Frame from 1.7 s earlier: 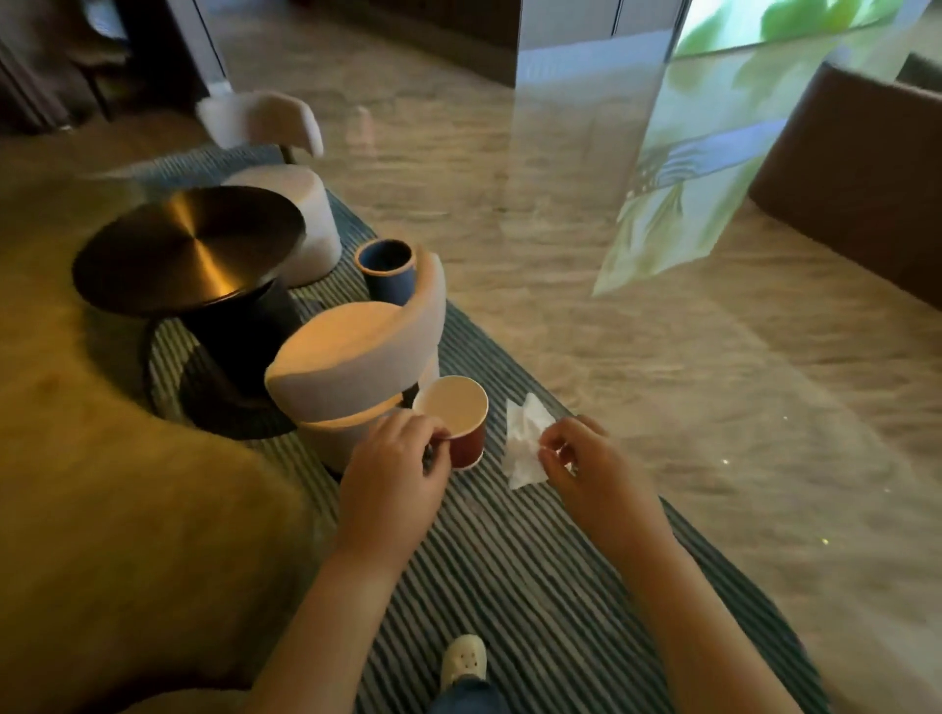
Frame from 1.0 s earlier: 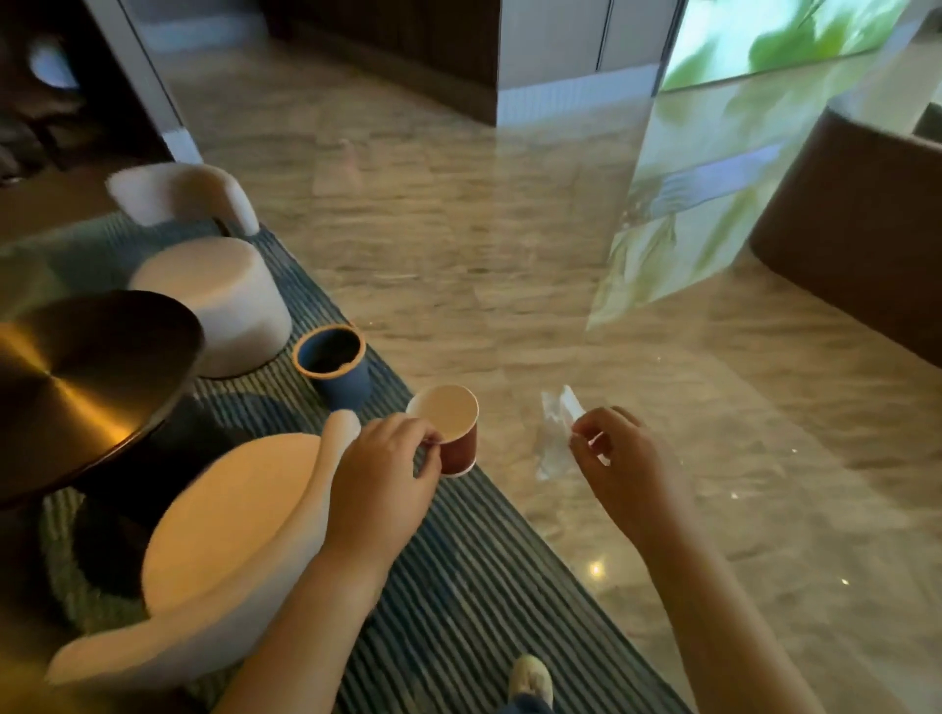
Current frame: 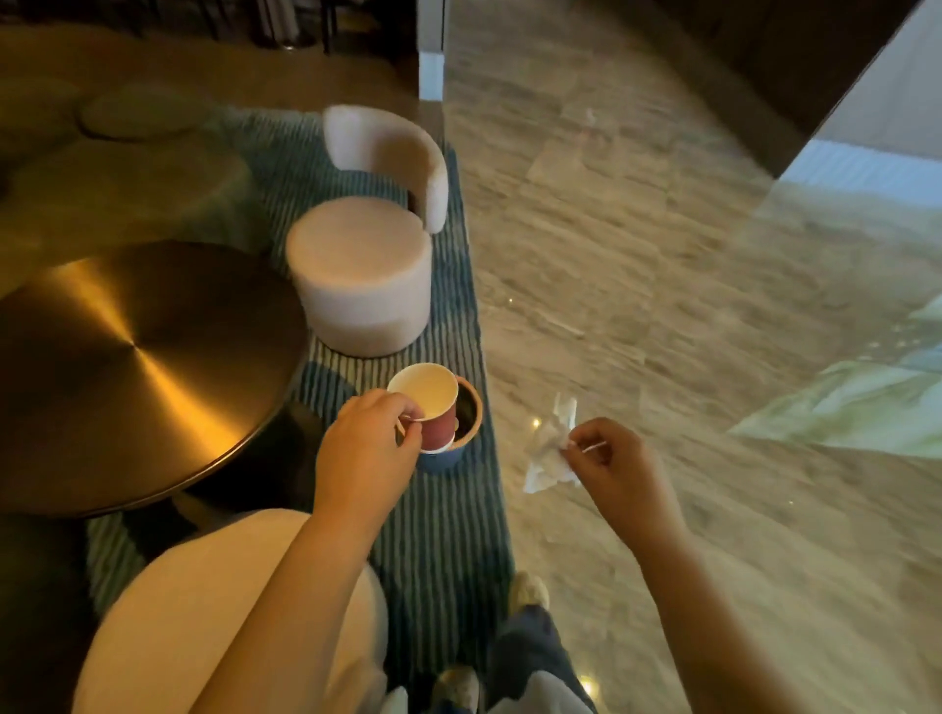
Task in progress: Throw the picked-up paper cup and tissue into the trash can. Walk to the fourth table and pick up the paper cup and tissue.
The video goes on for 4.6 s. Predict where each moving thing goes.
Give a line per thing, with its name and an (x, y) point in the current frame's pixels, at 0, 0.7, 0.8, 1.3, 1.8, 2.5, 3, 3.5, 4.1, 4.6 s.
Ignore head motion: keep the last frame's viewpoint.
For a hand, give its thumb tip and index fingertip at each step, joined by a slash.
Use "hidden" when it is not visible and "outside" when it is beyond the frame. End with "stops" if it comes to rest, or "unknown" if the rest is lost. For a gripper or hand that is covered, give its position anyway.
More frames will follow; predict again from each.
red paper cup: (427, 405) (384, 333) (387, 344) (418, 400) (431, 409) (419, 421) (419, 421) (419, 421) hidden hidden
crumpled white tissue: (551, 446) (440, 320) (440, 329) (456, 393) (447, 419) (447, 414) (447, 414) (447, 414) hidden hidden
left hand: (417, 423)/(419, 409) (380, 311)/(380, 306) (382, 321)/(383, 317) (417, 381)/(417, 381) (428, 399)/(427, 398) (425, 339)/(424, 327) (351, 211)/(329, 189) (276, 304)/(185, 291) unknown
right hand: (562, 446)/(564, 449) (447, 316)/(448, 312) (445, 325)/(446, 322) (459, 393)/(461, 389) (452, 418)/(454, 421) (434, 335)/(439, 325) (367, 179)/(366, 154) (322, 267)/(249, 204) unknown

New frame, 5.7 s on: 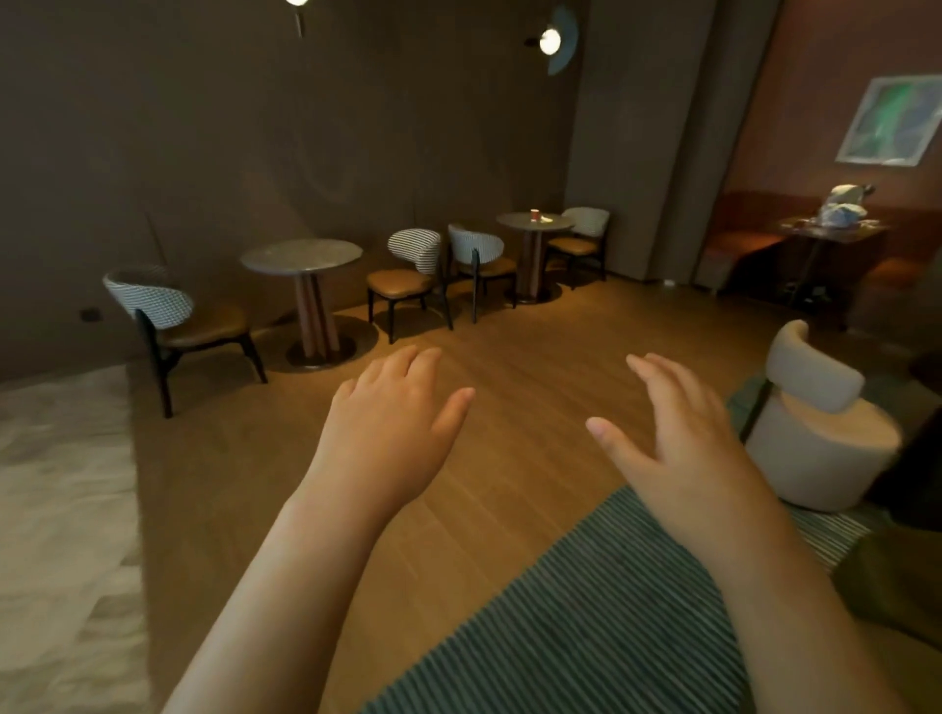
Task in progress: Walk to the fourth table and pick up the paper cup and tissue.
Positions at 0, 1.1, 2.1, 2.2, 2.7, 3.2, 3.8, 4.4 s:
left hand: (472, 384)/(442, 333) (491, 230)/(485, 219) (527, 195)/(525, 188) (524, 196)/(522, 190) (517, 190)/(516, 186) (538, 187)/(536, 184) stops
right hand: (592, 412)/(626, 342) (514, 230)/(519, 217) (545, 194)/(550, 187) (540, 197)/(545, 190) (531, 192)/(535, 186) (549, 194)/(556, 188) (552, 191)/(555, 188) (557, 189)/(559, 187)

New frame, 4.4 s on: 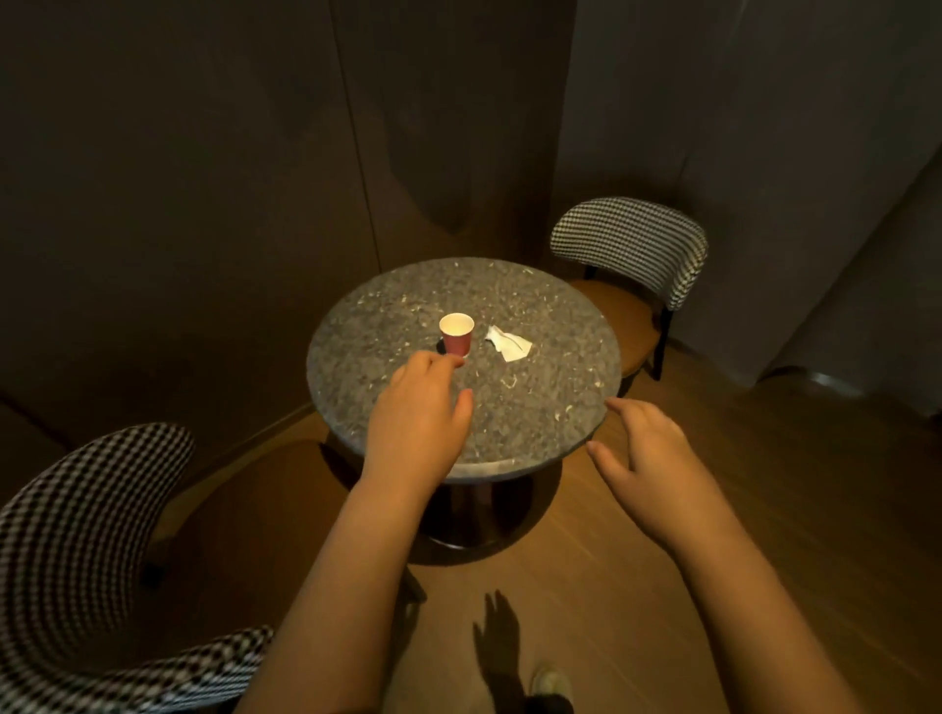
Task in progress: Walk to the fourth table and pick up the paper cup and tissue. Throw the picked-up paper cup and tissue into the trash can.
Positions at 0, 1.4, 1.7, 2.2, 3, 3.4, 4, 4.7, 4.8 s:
red paper cup: (456, 334) (456, 328) (460, 329) (463, 331) (559, 324) (672, 516) hidden hidden hidden
twisted white tissue: (509, 345) (509, 345) (514, 348) (510, 370) (642, 363) outside hidden hidden hidden
left hand: (469, 383)/(461, 349) (449, 336)/(454, 329) (452, 333)/(457, 329) (453, 332)/(456, 331) (537, 331)/(550, 326) (622, 514)/(649, 520) unknown
right hand: (584, 436)/(600, 386) (500, 373)/(508, 352) (507, 361)/(513, 352) (518, 374)/(522, 376) (634, 387)/(632, 372) outside unknown

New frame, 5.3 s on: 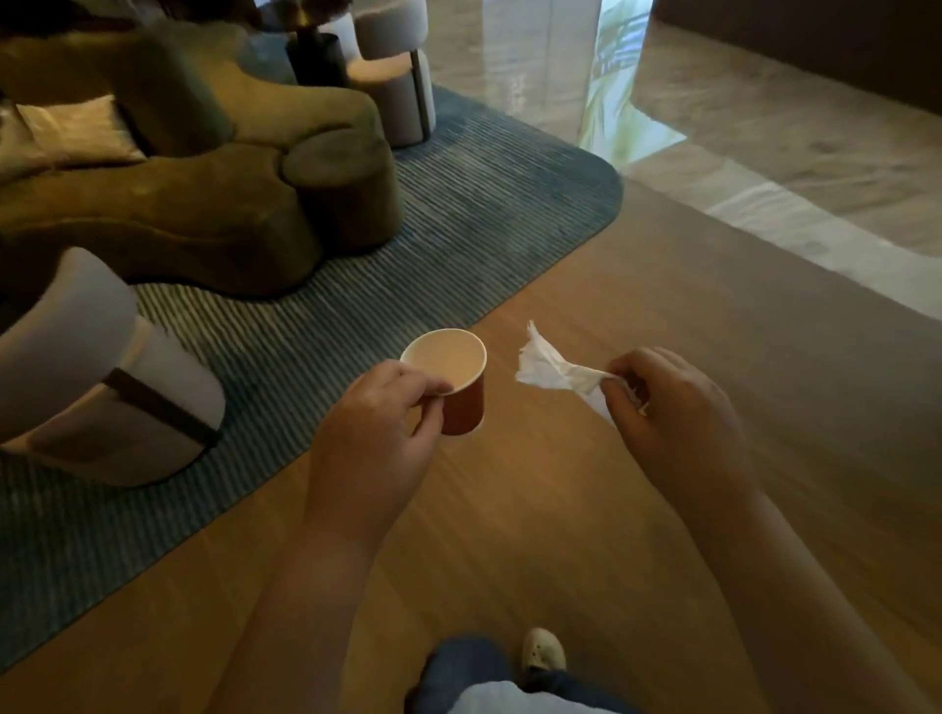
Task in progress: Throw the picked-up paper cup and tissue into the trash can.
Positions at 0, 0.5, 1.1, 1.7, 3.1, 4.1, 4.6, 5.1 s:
red paper cup: (447, 380) (464, 183) (532, 53) outside outside outside outside outside
twisted white tissue: (559, 371) (519, 177) (567, 51) outside outside outside outside outside
left hand: (438, 404)/(443, 384) (459, 192)/(460, 182) (528, 53)/(529, 49) outside outside outside outside outside
right hand: (606, 382)/(603, 384) (547, 182)/(547, 186) (587, 58)/(585, 58) outside outside outside outside outside

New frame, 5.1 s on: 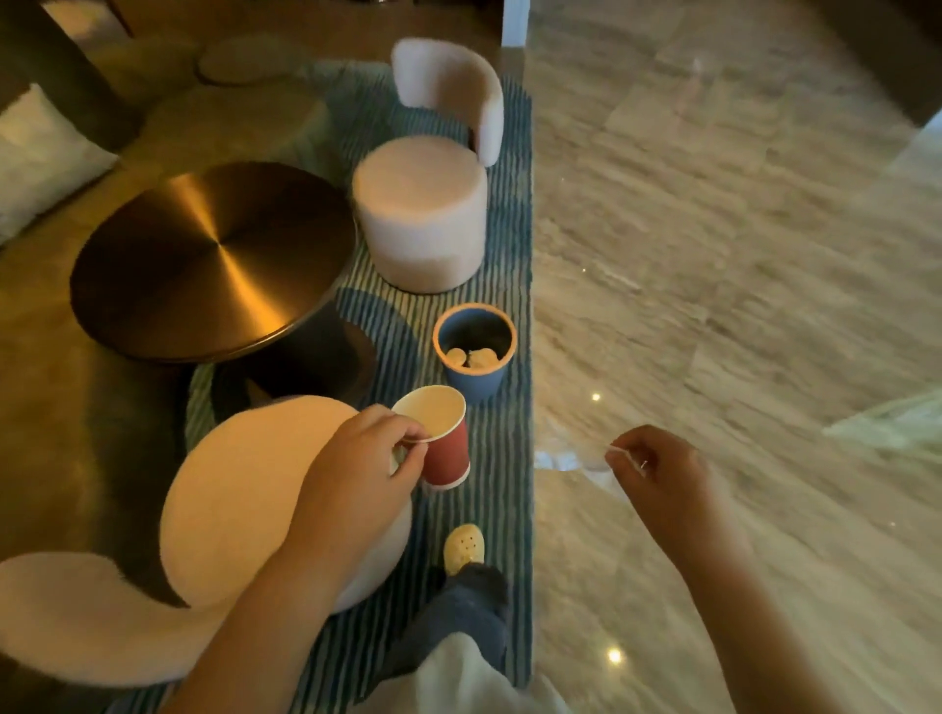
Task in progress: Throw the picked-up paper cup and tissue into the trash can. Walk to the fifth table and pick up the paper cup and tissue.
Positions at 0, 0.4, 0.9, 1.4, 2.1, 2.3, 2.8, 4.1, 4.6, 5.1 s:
red paper cup: (437, 434) (463, 277) (488, 234) (480, 294) (471, 345) (469, 348) (477, 327) hidden hidden hidden
twisted white tissue: (577, 467) (568, 297) (553, 217) (505, 286) (489, 347) (486, 350) (485, 319) hidden hidden hidden
left hand: (423, 447)/(429, 436) (458, 279)/(460, 274) (488, 246)/(486, 243) (478, 300)/(478, 299) (471, 354)/(472, 353) (469, 355)/(471, 354) (468, 334)/(466, 329) (122, 638)/outside unknown
right hand: (613, 451)/(609, 456) (590, 285)/(585, 288) (571, 213)/(566, 213) (519, 277)/(514, 280) (493, 342)/(489, 344) (492, 346)/(487, 347) (482, 319)/(484, 310) (128, 613)/outside unknown

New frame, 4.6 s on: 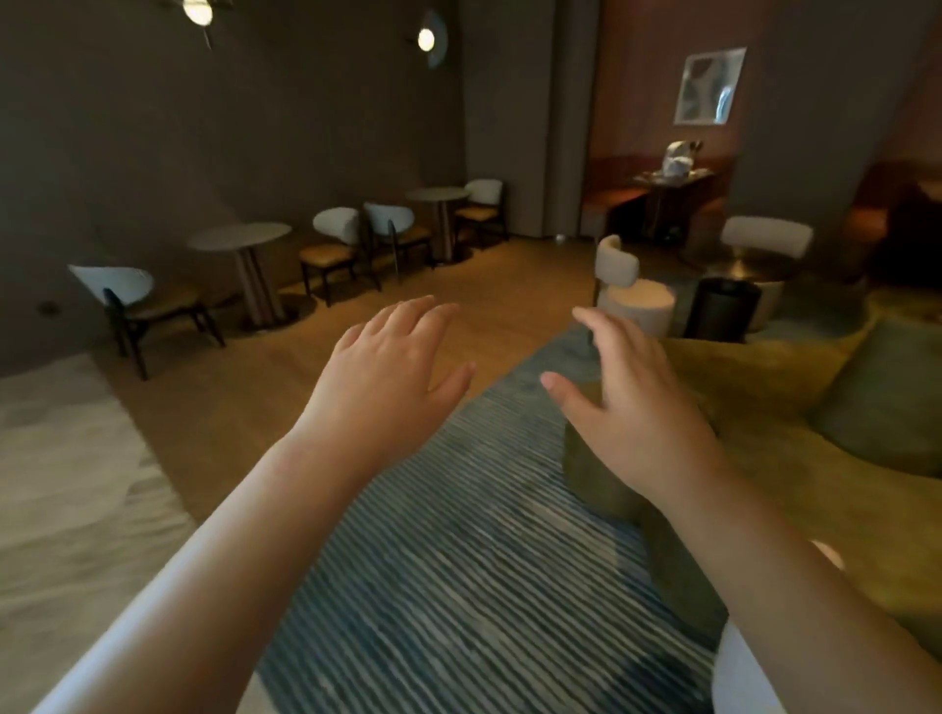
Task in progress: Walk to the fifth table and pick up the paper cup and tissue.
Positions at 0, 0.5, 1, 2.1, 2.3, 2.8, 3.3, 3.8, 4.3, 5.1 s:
left hand: (480, 358)/(461, 287) (547, 161)/(542, 120) (503, 151)/(498, 121) (541, 150)/(541, 141) (538, 152)/(538, 142) (549, 141)/(550, 132) (572, 139)/(573, 131) (577, 141)/(577, 135) (592, 145)/(594, 139) (608, 148)/(609, 144)
right hand: (540, 371)/(569, 299) (581, 176)/(593, 138) (529, 144)/(539, 119) (556, 148)/(565, 136) (554, 153)/(563, 142) (559, 145)/(565, 134) (583, 140)/(590, 131) (587, 142)/(592, 134) (601, 144)/(606, 138) (617, 151)/(621, 146)

